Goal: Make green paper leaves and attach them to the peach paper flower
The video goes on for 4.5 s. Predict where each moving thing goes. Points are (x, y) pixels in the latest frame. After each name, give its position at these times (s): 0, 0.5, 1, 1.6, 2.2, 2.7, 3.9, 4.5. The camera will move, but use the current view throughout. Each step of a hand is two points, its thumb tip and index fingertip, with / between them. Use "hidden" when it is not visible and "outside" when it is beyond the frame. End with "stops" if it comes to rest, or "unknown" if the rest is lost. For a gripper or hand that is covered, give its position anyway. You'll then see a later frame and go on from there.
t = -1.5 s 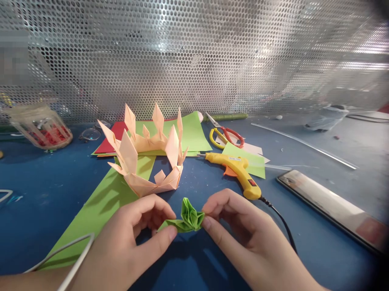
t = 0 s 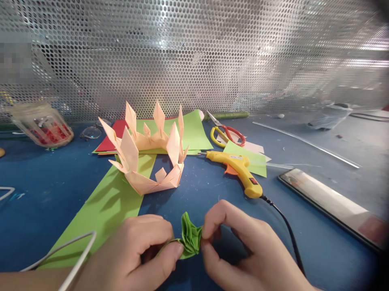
green folded paper leaf: (190, 238) (186, 250) (186, 249) (186, 250) (189, 245) (190, 237) (188, 227) (189, 218)
left hand: (179, 237)/(159, 271) (165, 256)/(159, 281) (164, 250)/(155, 266) (185, 256)/outside (191, 262)/(173, 286) (187, 254)/(177, 251) (182, 246)/(172, 232) (178, 217)/(175, 234)
right hand: (213, 240)/(209, 245) (213, 254)/(208, 266) unknown

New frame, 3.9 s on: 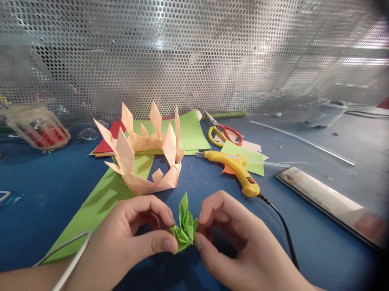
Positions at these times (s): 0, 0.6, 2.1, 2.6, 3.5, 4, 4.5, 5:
green folded paper leaf: (185, 227) (187, 218) (184, 232) (181, 249) (181, 258) (181, 259) (181, 255) (176, 254)
left hand: (179, 247)/(169, 233) (175, 218)/(172, 234) (165, 231)/(159, 261) (158, 241)/(147, 271) (156, 247)/(150, 290) (159, 246)/outside (154, 244)/(146, 274) (165, 253)/(175, 252)
right hand: (199, 236)/(202, 231) (193, 239)/(209, 233) (197, 238)/(205, 272) (200, 245)/(203, 281) (206, 255)/outside (204, 251)/outside (201, 245)/(208, 290) (192, 242)/(202, 276)

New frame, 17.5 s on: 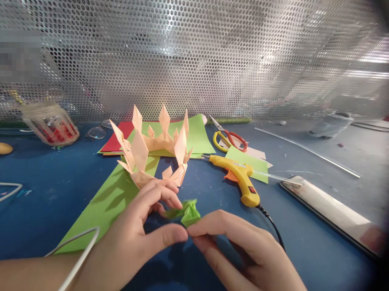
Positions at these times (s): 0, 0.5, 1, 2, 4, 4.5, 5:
green folded paper leaf: (188, 213) (192, 229) (192, 231) (185, 229) (184, 239) (183, 249) (173, 261)
left hand: (186, 225)/(178, 212) (196, 224)/(187, 225) (178, 230)/(184, 248) (179, 219)/(185, 247) (171, 234)/(181, 261) (172, 245)/(173, 285) (190, 277)/(188, 235)
right hand: (200, 238)/(188, 243) (194, 251)/(185, 255) (193, 240)/(193, 248) (192, 237)/(184, 245) (186, 258)/(183, 261) (183, 272)/(182, 278) (191, 257)/(190, 276)

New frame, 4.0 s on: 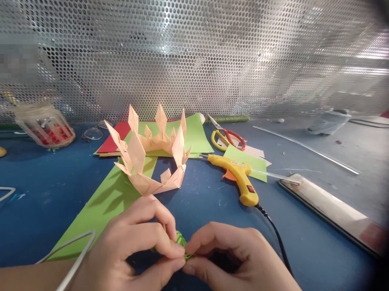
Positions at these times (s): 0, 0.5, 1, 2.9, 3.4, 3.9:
green folded paper leaf: (181, 242) (180, 252) (169, 266) (170, 255) (185, 253) (183, 258)
left hand: (167, 238)/(177, 266) (169, 249)/outside (187, 282)/(185, 239) (172, 256)/(184, 248) outside/(189, 242) (185, 273)/(187, 248)
right hand: (184, 262)/(180, 265) (180, 277)/(179, 283) (188, 261)/(186, 282) (190, 250)/(191, 259) (198, 233)/(210, 247) (192, 256)/(204, 257)

